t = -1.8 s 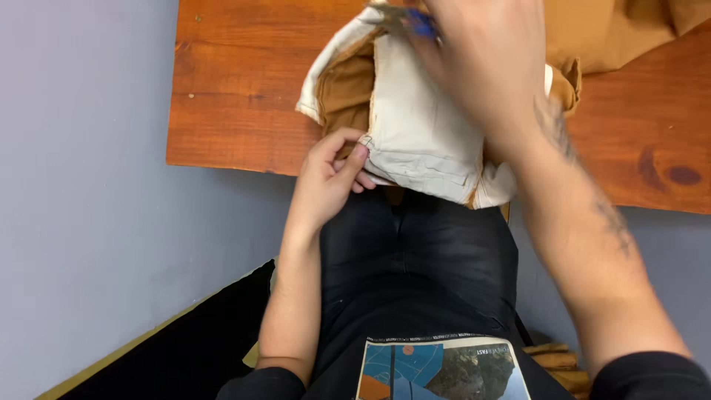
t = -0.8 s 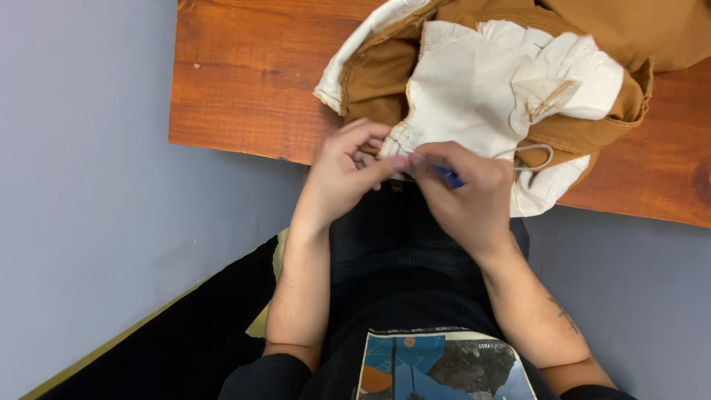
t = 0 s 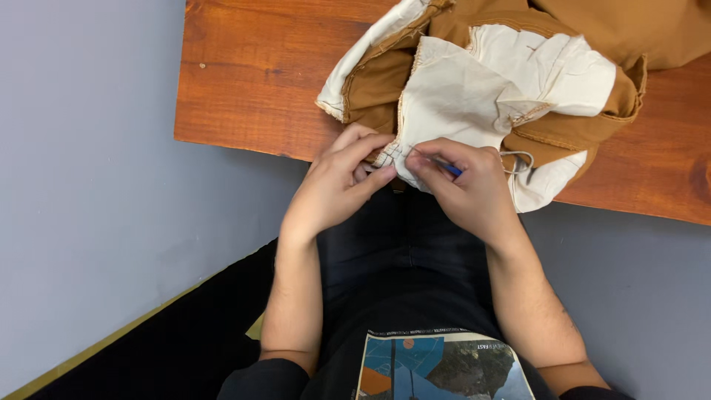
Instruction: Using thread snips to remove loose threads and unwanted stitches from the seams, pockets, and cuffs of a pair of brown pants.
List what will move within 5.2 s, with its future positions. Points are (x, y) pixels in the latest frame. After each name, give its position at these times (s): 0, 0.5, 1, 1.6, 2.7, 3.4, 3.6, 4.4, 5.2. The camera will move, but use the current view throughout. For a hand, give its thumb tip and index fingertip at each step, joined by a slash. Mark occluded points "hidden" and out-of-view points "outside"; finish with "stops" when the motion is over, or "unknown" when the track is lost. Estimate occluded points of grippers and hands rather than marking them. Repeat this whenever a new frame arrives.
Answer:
brown pants with white pockets: (494, 76) (531, 56) (517, 75) (520, 79) stops
blue thread snips: (447, 167) (487, 104) (560, 129) (495, 171) (496, 156) (474, 162) (472, 163) (472, 161) (442, 178)
left hand: (394, 169)/(394, 146) (410, 147)/(418, 133) (411, 143)/(398, 166) (435, 164)/(439, 158) (427, 168)/(422, 164) (422, 157)/(426, 165) (422, 154)/(425, 154) (414, 191)/(415, 195) (407, 187)/(411, 196)
right hand: (412, 161)/(409, 159) (440, 109)/(476, 59) (519, 111)/(515, 129) (444, 151)/(467, 152) (448, 154)/(448, 152) (433, 154)/(434, 162) (433, 153)/(432, 165) (436, 153)/(435, 157) (465, 162)/(443, 217)

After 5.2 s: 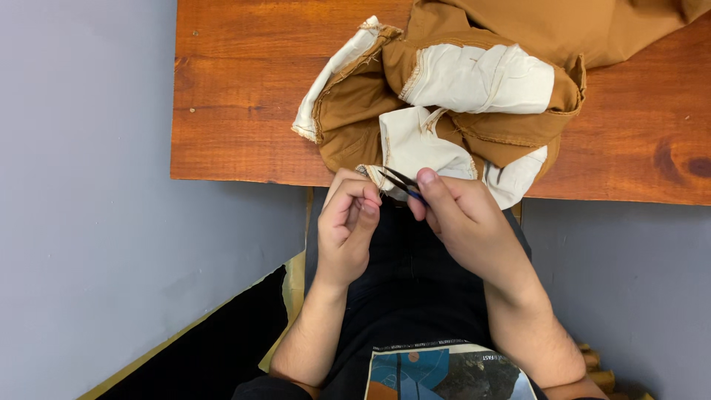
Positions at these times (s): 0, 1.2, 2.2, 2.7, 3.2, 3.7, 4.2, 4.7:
brown pants with white pockets: (458, 89) (459, 90) (448, 78) (449, 83) (445, 89) (450, 95) stops
blue thread snips: (407, 186) (451, 179) (439, 102) (441, 102) (434, 141) (429, 157) (438, 178) (438, 191)
left hand: (372, 197)/(380, 205) (349, 201)/(359, 218) (398, 182)/(405, 182) (299, 225)/(300, 202) (372, 162)/(382, 164) (370, 171)/(372, 188) (367, 171)/(368, 191) (385, 161)/(389, 174)
right hand: (424, 169)/(413, 221) (474, 156)/(444, 206) (413, 107)/(429, 137) (406, 107)/(425, 135) (388, 156)/(395, 113) (388, 161)/(402, 170) (398, 181)/(411, 187) (390, 168)/(403, 167)

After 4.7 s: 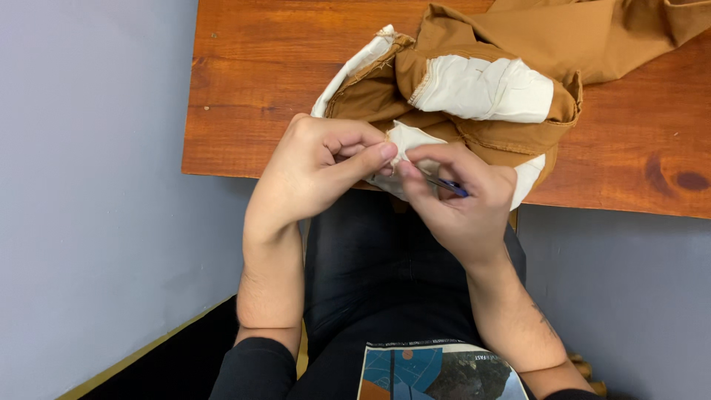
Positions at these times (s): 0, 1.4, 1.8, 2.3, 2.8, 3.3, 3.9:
brown pants with white pockets: (461, 98) (461, 95) (459, 96) (458, 95) (456, 93) (469, 94) (463, 83)
blue thread snips: (444, 184) (456, 164) (458, 163) (451, 165) (449, 202) (557, 211) (488, 184)
left hand: (397, 152)/(400, 165) (389, 153)/(393, 166) (402, 175)/(397, 166) (400, 176)/(397, 164) (383, 190)/(398, 214) (362, 101)/(376, 78) (379, 139)/(349, 97)
right hand: (400, 161)/(412, 161) (409, 164)/(411, 162) (408, 166)/(412, 161) (398, 176)/(408, 164) (421, 196)/(420, 175) (537, 202)/(500, 203) (458, 183)/(473, 157)

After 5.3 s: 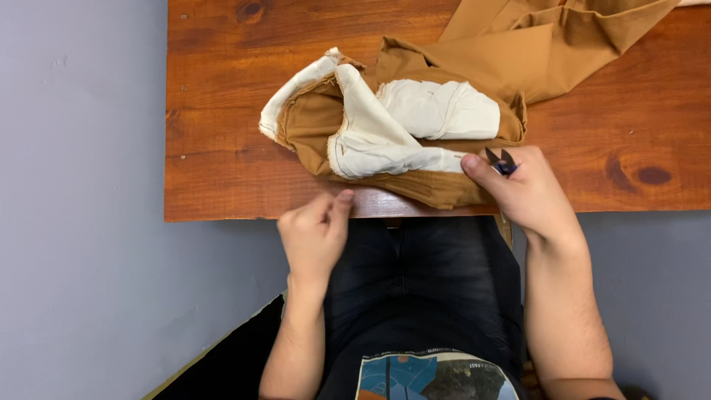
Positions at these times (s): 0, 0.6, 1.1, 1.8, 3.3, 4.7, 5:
brown pants with white pockets: (411, 117) (416, 105) (417, 106) (398, 116) (385, 124) (385, 136) (379, 136)
blue thread snips: (502, 163) (532, 148) (529, 164) (412, 244) (417, 194) (357, 227) (336, 242)
left hand: (350, 192)/(341, 216) (346, 169)/(318, 149) (355, 185)/(298, 136) (307, 190)/(287, 185) (366, 192)/(375, 193) (343, 273)/(339, 270) (312, 264)/(365, 241)
right hand: (466, 157)/(513, 181) (496, 140)/(493, 153) (494, 154)/(503, 179) (414, 228)/(402, 225) (383, 189)/(416, 216) (356, 238)/(354, 235) (342, 260)/(345, 255)

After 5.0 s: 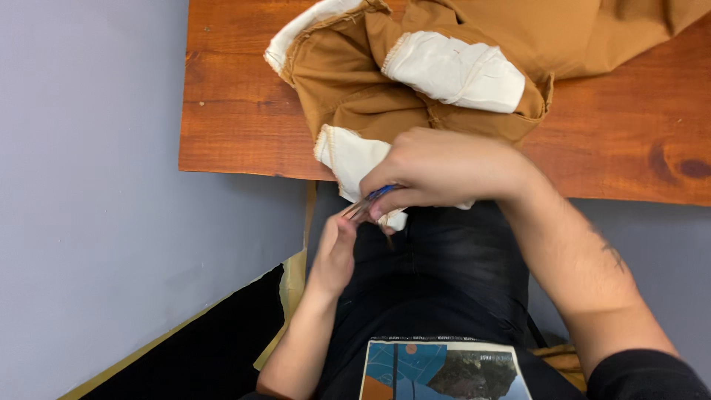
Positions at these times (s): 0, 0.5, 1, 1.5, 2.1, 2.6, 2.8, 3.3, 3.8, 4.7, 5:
brown pants with white pockets: (431, 87) (435, 80) (441, 80) (450, 81) (438, 81) (435, 83) (432, 82) stops
blue thread snips: (370, 199) (487, 213) (471, 224) (465, 233) (436, 240) (414, 230) (412, 228) (412, 229) (412, 229) (443, 232) (415, 245)
left hand: (345, 219)/(395, 204) (421, 218)/(421, 212) (426, 225)/(414, 210) (438, 205)/(442, 203) (391, 210)/(392, 216) (384, 219)/(389, 226) (390, 228)/(393, 234) (393, 233)/(398, 236) (396, 233)/(399, 236) (373, 236)/(379, 244) (375, 239)/(381, 247)
right hand: (375, 218)/(377, 214) (439, 221)/(449, 207) (447, 219)/(444, 222) (448, 230)/(447, 232) (439, 225)/(431, 276) (426, 226)/(428, 267) (424, 222)/(433, 265) (420, 223)/(423, 261) (420, 225)/(427, 259) (459, 223)/(458, 265) (426, 242)/(437, 272)

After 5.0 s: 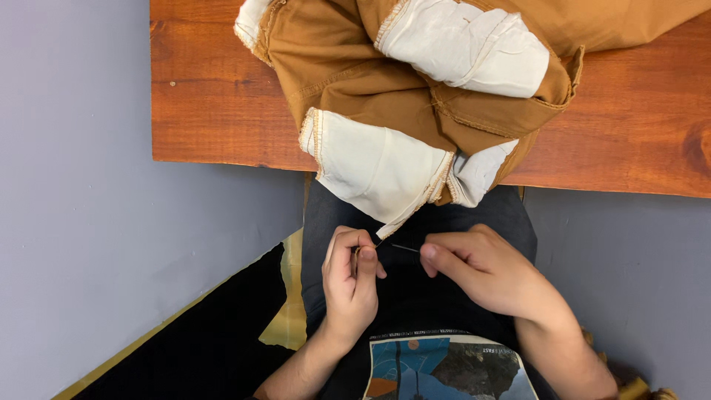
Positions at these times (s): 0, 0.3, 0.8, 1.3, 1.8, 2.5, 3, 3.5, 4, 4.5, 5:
blue thread snips: (411, 250) (424, 250) (428, 240) (453, 220) (455, 212) (410, 162) (416, 154) (437, 170) (444, 224) (422, 184) (432, 160)
left hand: (366, 247)/(374, 252) (369, 247)/(380, 252) (381, 251)/(394, 256) (368, 232)/(373, 239) (402, 202)/(407, 211) (362, 215)/(366, 223) (387, 209)/(382, 207) (387, 206)/(399, 201) (378, 198)/(386, 202) (382, 196)/(394, 195) (383, 174)/(368, 232)
right hand: (424, 248)/(435, 278) (410, 249)/(426, 266) (411, 248)/(426, 256) (468, 233)/(440, 249) (403, 236)/(407, 195) (386, 173)/(380, 170) (403, 179)/(405, 182) (420, 186)/(426, 197) (430, 239)/(442, 236) (409, 181)/(402, 175) (399, 178)/(401, 182)

